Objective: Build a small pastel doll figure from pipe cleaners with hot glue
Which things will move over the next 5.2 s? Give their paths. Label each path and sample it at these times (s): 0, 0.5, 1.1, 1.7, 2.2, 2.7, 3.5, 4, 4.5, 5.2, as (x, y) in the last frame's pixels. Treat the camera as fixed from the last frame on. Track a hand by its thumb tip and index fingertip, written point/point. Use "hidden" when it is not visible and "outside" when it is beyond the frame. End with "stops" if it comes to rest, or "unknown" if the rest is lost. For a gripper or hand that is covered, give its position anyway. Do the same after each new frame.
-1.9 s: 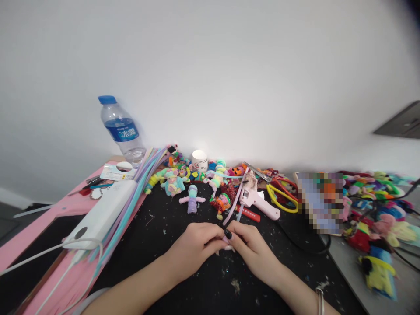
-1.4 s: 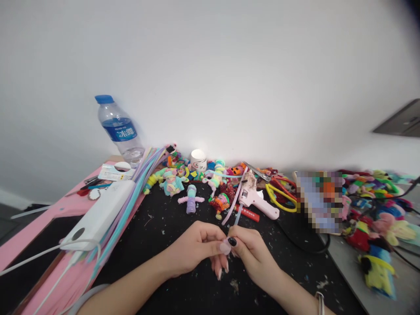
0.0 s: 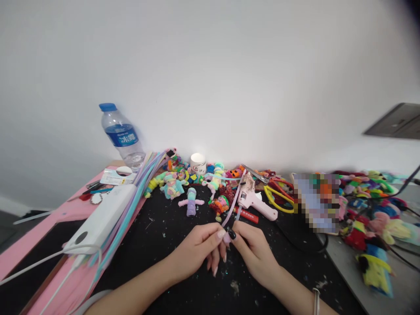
small pink pipe cleaner piece: (227, 237) (223, 232) (221, 233) (223, 233) (231, 224) (215, 247) stops
purple and mint pipe cleaner doll: (191, 202) (191, 202) (191, 202) (191, 202) (191, 202) (192, 201) (199, 201) (203, 205) stops
pink hot glue gun: (253, 200) (253, 200) (253, 200) (253, 200) (253, 200) (253, 200) (253, 198) (261, 209) (251, 218) (250, 218)
left hand: (227, 231)/(227, 249) (225, 233)/(225, 247) (223, 231)/(219, 250) (221, 232)/(218, 253) (218, 227)/(214, 240) (192, 202)/(191, 192) (198, 204)/(199, 190) (199, 209)/(206, 199) (200, 210)/(209, 202) (200, 210)/(208, 202)
right hand: (230, 232)/(237, 250) (230, 230)/(227, 243) (229, 233)/(228, 246) (229, 233)/(228, 244) (236, 225)/(236, 236) (223, 251)/(221, 249) (258, 209)/(258, 192) (251, 216)/(249, 211) (244, 226)/(242, 217) (244, 227)/(244, 214)

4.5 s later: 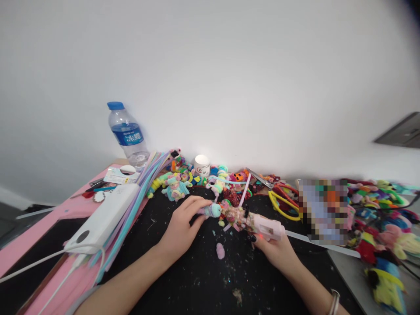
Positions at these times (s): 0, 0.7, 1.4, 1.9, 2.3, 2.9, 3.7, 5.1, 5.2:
small pink pipe cleaner piece: (220, 251) (220, 251) (220, 251) (220, 251) (220, 251) (222, 251) (240, 217) (231, 221) (231, 221)
purple and mint pipe cleaner doll: (209, 211) (209, 211) (208, 210) (203, 204) (204, 203) (205, 204) (216, 228) (221, 241) (220, 241)
pink hot glue gun: (256, 224) (255, 224) (255, 224) (264, 206) (259, 202) (262, 206) stops
left hand: (204, 213)/(214, 206) (204, 213)/(213, 205) (203, 212)/(211, 205) (200, 207)/(204, 199) (200, 208)/(204, 198) (201, 209)/(205, 198) (221, 224)/(224, 220) (227, 241)/(228, 237) (227, 240)/(227, 238)
right hand: (248, 233)/(247, 222) (249, 233)/(248, 219) (250, 233)/(248, 223) (262, 214)/(264, 200) (264, 213)/(269, 195) (227, 251)/(215, 251) (247, 224)/(238, 220) (244, 231)/(232, 225) (243, 230)/(232, 226)

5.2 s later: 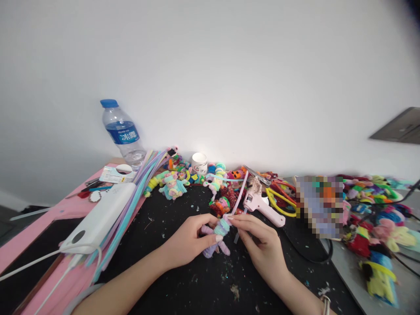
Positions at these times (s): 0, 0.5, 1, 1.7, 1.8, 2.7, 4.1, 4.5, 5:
small pink pipe cleaner piece: (228, 218) (232, 223) (231, 225) (231, 225) (231, 223) (229, 218) (229, 216) (206, 192) (208, 202)
purple and mint pipe cleaner doll: (217, 238) (219, 241) (219, 241) (218, 241) (219, 240) (217, 238) (217, 234) (209, 213) (220, 218)
left hand: (224, 237)/(224, 235) (226, 242)/(226, 236) (224, 245)/(227, 239) (225, 243)/(225, 239) (225, 242)/(227, 237) (224, 232)/(226, 235) (223, 230)/(226, 230) (208, 208)/(210, 202) (215, 218)/(210, 198)
right hand: (239, 227)/(229, 223) (243, 226)/(231, 214) (240, 229)/(226, 220) (238, 228)/(224, 220) (239, 226)/(227, 215) (240, 225)/(228, 217) (239, 225)/(228, 212) (245, 221)/(238, 208) (229, 231)/(229, 227)

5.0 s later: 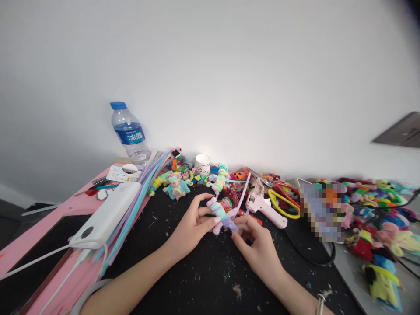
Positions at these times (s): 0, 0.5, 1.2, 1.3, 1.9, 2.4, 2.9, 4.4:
small pink pipe cleaner piece: (211, 202) (214, 202) (214, 205) (214, 204) (213, 206) (212, 204) (212, 206) (199, 205)
purple and mint pipe cleaner doll: (222, 218) (224, 216) (224, 217) (224, 217) (224, 218) (224, 217) (223, 220) (207, 222)
left hand: (219, 218)/(213, 198) (213, 212)/(216, 194) (216, 214)/(217, 196) (215, 214)/(216, 197) (215, 215)/(215, 198) (216, 213)/(216, 196) (216, 214)/(218, 199) (184, 183)/(187, 178)
right hand: (232, 231)/(231, 227) (233, 228)/(233, 224) (234, 227)/(233, 223) (234, 228)/(233, 224) (233, 229)/(232, 225) (234, 229)/(232, 225) (231, 231)/(231, 227) (245, 221)/(240, 232)

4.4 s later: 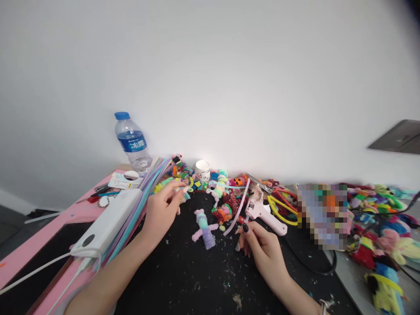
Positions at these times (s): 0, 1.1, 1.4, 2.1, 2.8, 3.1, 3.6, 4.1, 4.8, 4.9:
light blue pipe cleaner: (232, 187) (226, 175) (244, 217) (238, 248) (227, 205) (208, 233) (193, 211) (194, 205) stops
left hand: (185, 190)/(187, 185) (206, 176)/(208, 176) (223, 219)/(228, 222) (212, 209)/(214, 210) (199, 201)/(202, 203) (226, 236)/(229, 238) (204, 209)/(207, 214) (198, 204)/(203, 205) stops
right hand: (245, 228)/(240, 239) (246, 225)/(239, 226) (250, 226)/(242, 223) (234, 251)/(246, 266) (245, 225)/(248, 246) (230, 246)/(239, 266) (286, 207)/(286, 197) (285, 209)/(287, 202) unknown

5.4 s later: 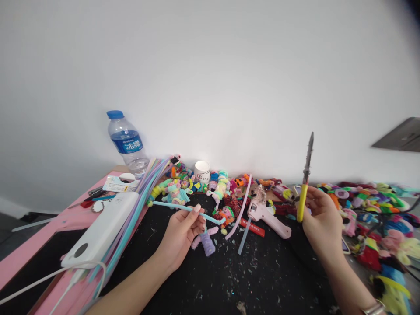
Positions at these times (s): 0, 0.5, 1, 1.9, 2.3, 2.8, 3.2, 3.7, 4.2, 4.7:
scissors with yellow and red handles: (305, 182) (259, 221) (249, 232) (248, 234) (248, 235) (248, 235) (248, 235) (248, 235) (256, 228) (248, 234)
left hand: (200, 207)/(204, 213) (198, 205)/(200, 209) (198, 204)/(195, 210) stops
right hand: (296, 200)/(302, 188) (260, 227)/(262, 221) (252, 243)/(253, 232) (250, 245)/(252, 238) (248, 245)/(253, 239) (249, 245)/(255, 242) (249, 245)/(255, 241) (251, 244)/(256, 242) (252, 236)/(261, 236) (248, 244)/(252, 236)

